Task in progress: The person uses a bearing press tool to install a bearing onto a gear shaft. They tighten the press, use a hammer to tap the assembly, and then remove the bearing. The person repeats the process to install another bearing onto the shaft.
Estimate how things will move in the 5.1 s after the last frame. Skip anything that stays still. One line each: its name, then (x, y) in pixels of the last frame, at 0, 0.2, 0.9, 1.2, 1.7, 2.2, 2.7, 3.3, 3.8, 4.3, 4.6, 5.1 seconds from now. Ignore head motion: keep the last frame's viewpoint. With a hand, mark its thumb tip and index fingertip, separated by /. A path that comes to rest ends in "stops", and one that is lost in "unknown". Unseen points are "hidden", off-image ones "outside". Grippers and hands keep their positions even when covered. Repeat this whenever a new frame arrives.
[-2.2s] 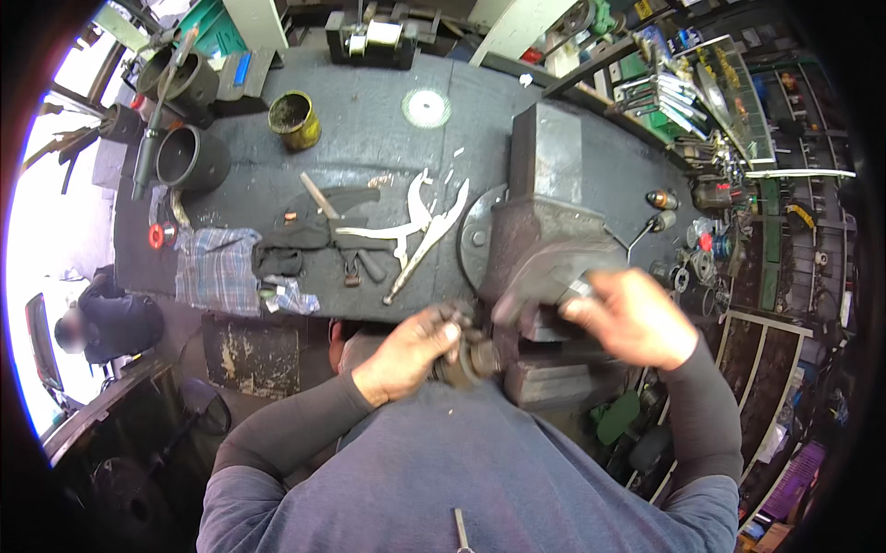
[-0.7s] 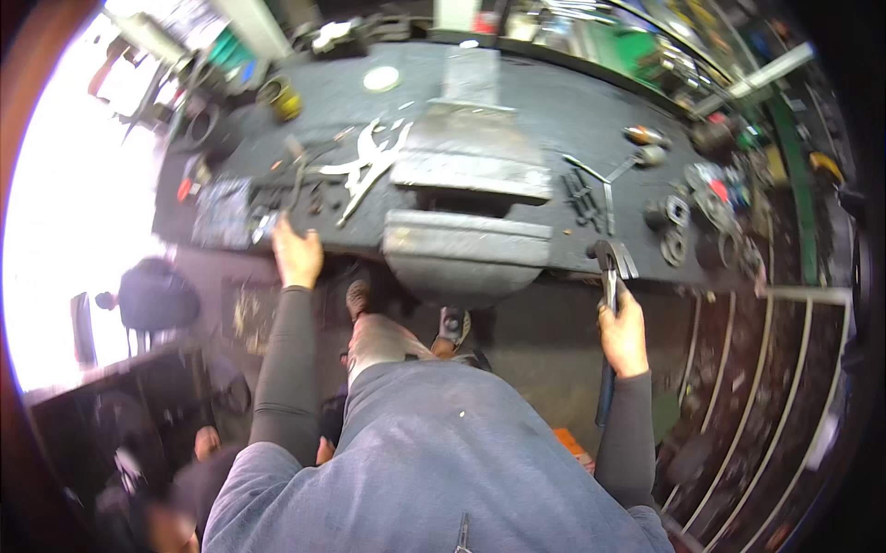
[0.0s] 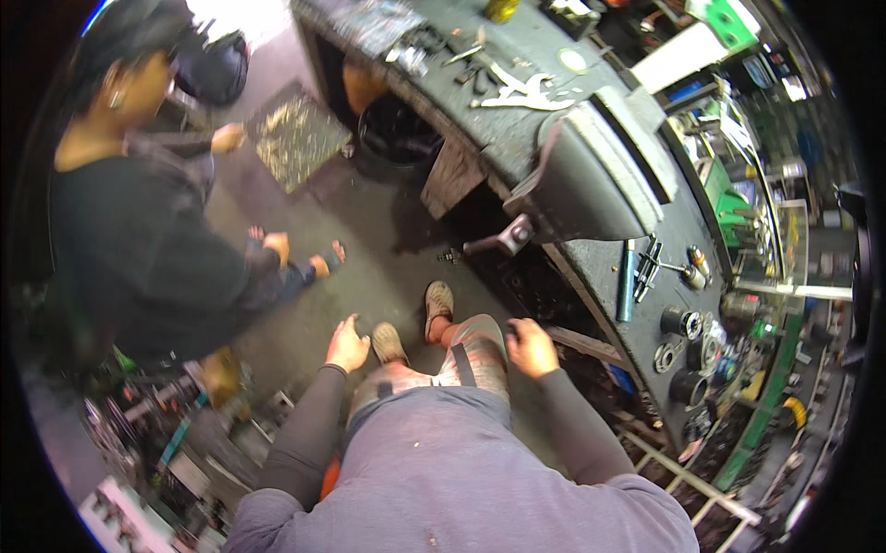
steel gear shaft with bearing: (448, 256) (448, 256) (455, 249) (448, 312) (648, 239) (635, 143) (644, 152) (650, 150) (647, 148) stops
steel vise handle bar: (491, 243) (491, 243) (491, 243) (491, 243) (491, 243) (491, 243) (530, 291) (574, 307) (534, 297) (569, 306) (445, 206) (454, 221)
left hand: (368, 339)/(355, 315) (398, 376)/(384, 358) (438, 367)/(428, 355) (426, 374)/(415, 365) (366, 333)/(353, 316) (462, 288)/(443, 261) (532, 318)/(541, 290) (539, 329)/(551, 300) (538, 307)/(533, 294) (561, 284)/(569, 313) (435, 203)/(440, 186) (485, 259)/(486, 224)
right hand: (512, 336)/(512, 322) (479, 331)/(479, 318) (463, 251)/(462, 243) (437, 318)/(449, 311) (627, 276)/(635, 235) (629, 154)/(638, 133) (630, 163)/(640, 138) (640, 156)/(646, 137) (633, 160)/(642, 134) (625, 172)/(640, 135) stops

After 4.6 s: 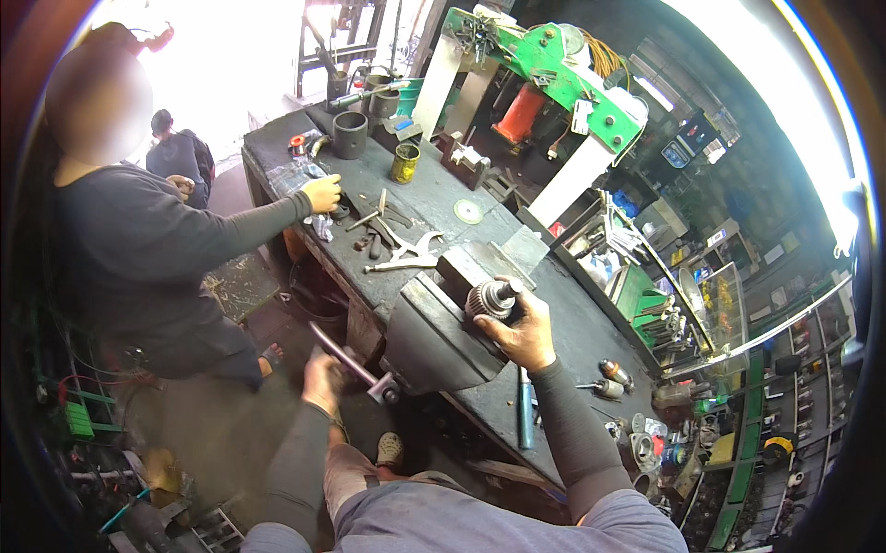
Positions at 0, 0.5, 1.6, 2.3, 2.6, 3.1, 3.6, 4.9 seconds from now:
steel vise handle bar: (346, 359) (353, 373) (408, 444) (405, 426) (430, 430) stops
black two-jaw bearing puller: (553, 387) (553, 387) (553, 387) (553, 387) (554, 376) (568, 390) (631, 196) (546, 243)
left hand: (335, 357)/(341, 342) (381, 405)/(382, 375) (459, 479)/(451, 474) (457, 472)/(468, 448) (458, 433)/(467, 405) (384, 359)/(396, 327) (552, 245)/(563, 244) (487, 285)/(512, 247)
right hand: (475, 319)/(494, 282) (467, 320)/(488, 281) (443, 324)/(474, 275) (524, 399)/(556, 388) (534, 392)/(555, 376) (564, 399)/(575, 393) (601, 262)/(595, 213) (515, 291)/(532, 262)

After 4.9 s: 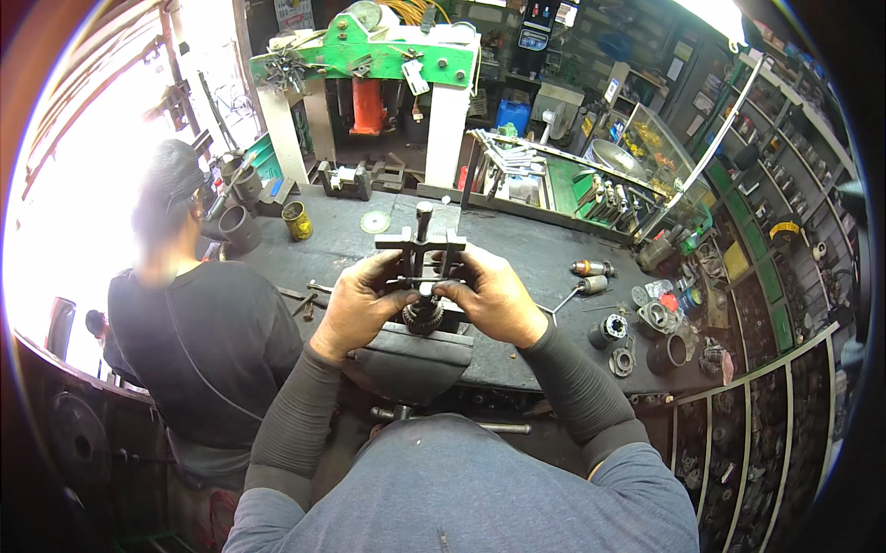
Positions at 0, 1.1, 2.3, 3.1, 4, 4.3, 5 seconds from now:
black two-jaw bearing puller: (421, 252) (412, 243) (377, 258) (371, 265) (387, 259) (375, 260) (373, 259)
left hand: (413, 296)/(411, 252) (449, 297)/(436, 272) (462, 290)/(444, 280) stops
right hand: (435, 289)/(434, 256) (435, 292)/(441, 255) (448, 213)/(443, 202) (432, 224)/(432, 209) (462, 262)/(463, 186) (449, 223)/(423, 195) (448, 217)/(435, 202)

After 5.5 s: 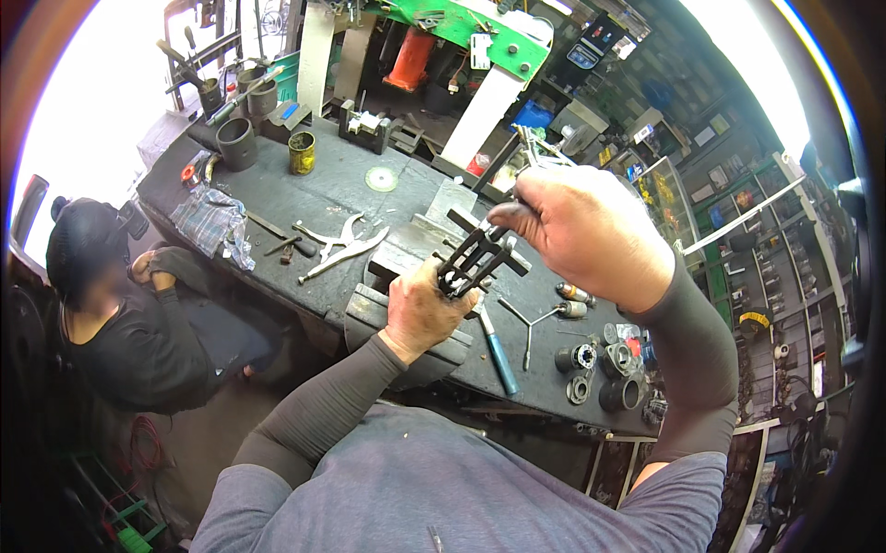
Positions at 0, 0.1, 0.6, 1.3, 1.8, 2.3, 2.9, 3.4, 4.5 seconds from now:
right hand: (504, 220)/(522, 198) (500, 229)/(514, 200) (502, 239)/(525, 212) (504, 233)/(515, 214) (503, 233)/(524, 211) (496, 226)/(522, 204) (481, 243)/(522, 220) (503, 236)/(528, 219) (508, 229)/(530, 212)

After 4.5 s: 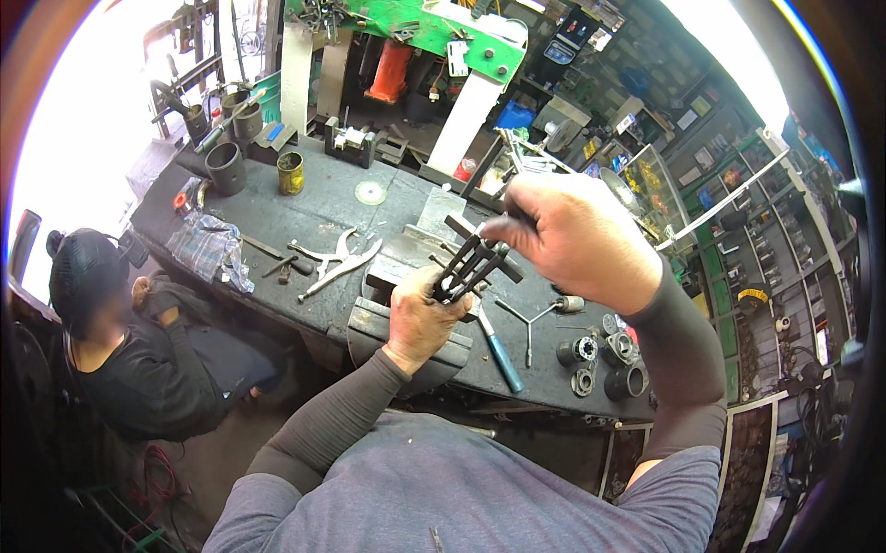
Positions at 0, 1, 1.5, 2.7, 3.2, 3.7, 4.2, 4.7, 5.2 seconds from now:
black two-jaw bearing puller: (475, 260) (474, 262) (476, 258) (480, 258) (504, 256) (449, 247) (375, 247) (412, 254) (395, 251)
left hand: (470, 296)/(460, 285) (476, 301)/(452, 290) (474, 298)/(456, 285) (476, 293)/(458, 281) (483, 291)/(471, 272) (459, 296)/(450, 271) (420, 280)/(416, 261) (453, 305)/(452, 266) (430, 289)/(430, 288)
right hand: (497, 232)/(516, 214) (498, 246)/(500, 232) (496, 237)/(519, 223) (486, 227)/(528, 224) (566, 260)/(566, 250) (533, 385)/(543, 361) (513, 343)/(522, 338) (521, 331)/(528, 327) (520, 333)/(530, 330)

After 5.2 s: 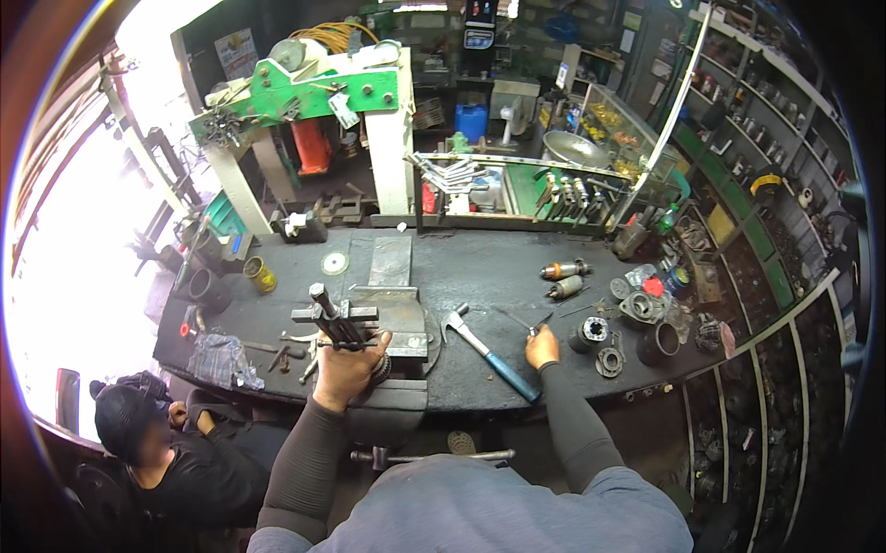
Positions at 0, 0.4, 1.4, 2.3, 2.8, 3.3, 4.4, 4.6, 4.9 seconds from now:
black two-jaw bearing puller: (336, 321) (350, 335) (340, 319) (299, 344) (296, 334) (294, 342) (347, 333) (348, 343) (312, 344)
chrome socket wrench: hidden hidden (583, 196) (588, 202) (595, 202) (590, 206) (571, 207) (566, 205) (558, 202)
left hand: (382, 342)/(381, 342) (374, 356)/(375, 338) (385, 344)/(377, 325) (356, 346)/(332, 337) (353, 340)/(330, 331) (352, 346)/(330, 339) (389, 349)/(376, 337) (380, 353)/(365, 335) (368, 351)/(342, 337)
right hand: (528, 336)/(538, 329) (504, 357)/(515, 350) (512, 349)/(521, 333) (572, 223)/(583, 221) (569, 227)/(571, 231) (575, 228)/(571, 224) (575, 203)/(563, 206) (557, 201)/(550, 199) (564, 205)/(558, 206)

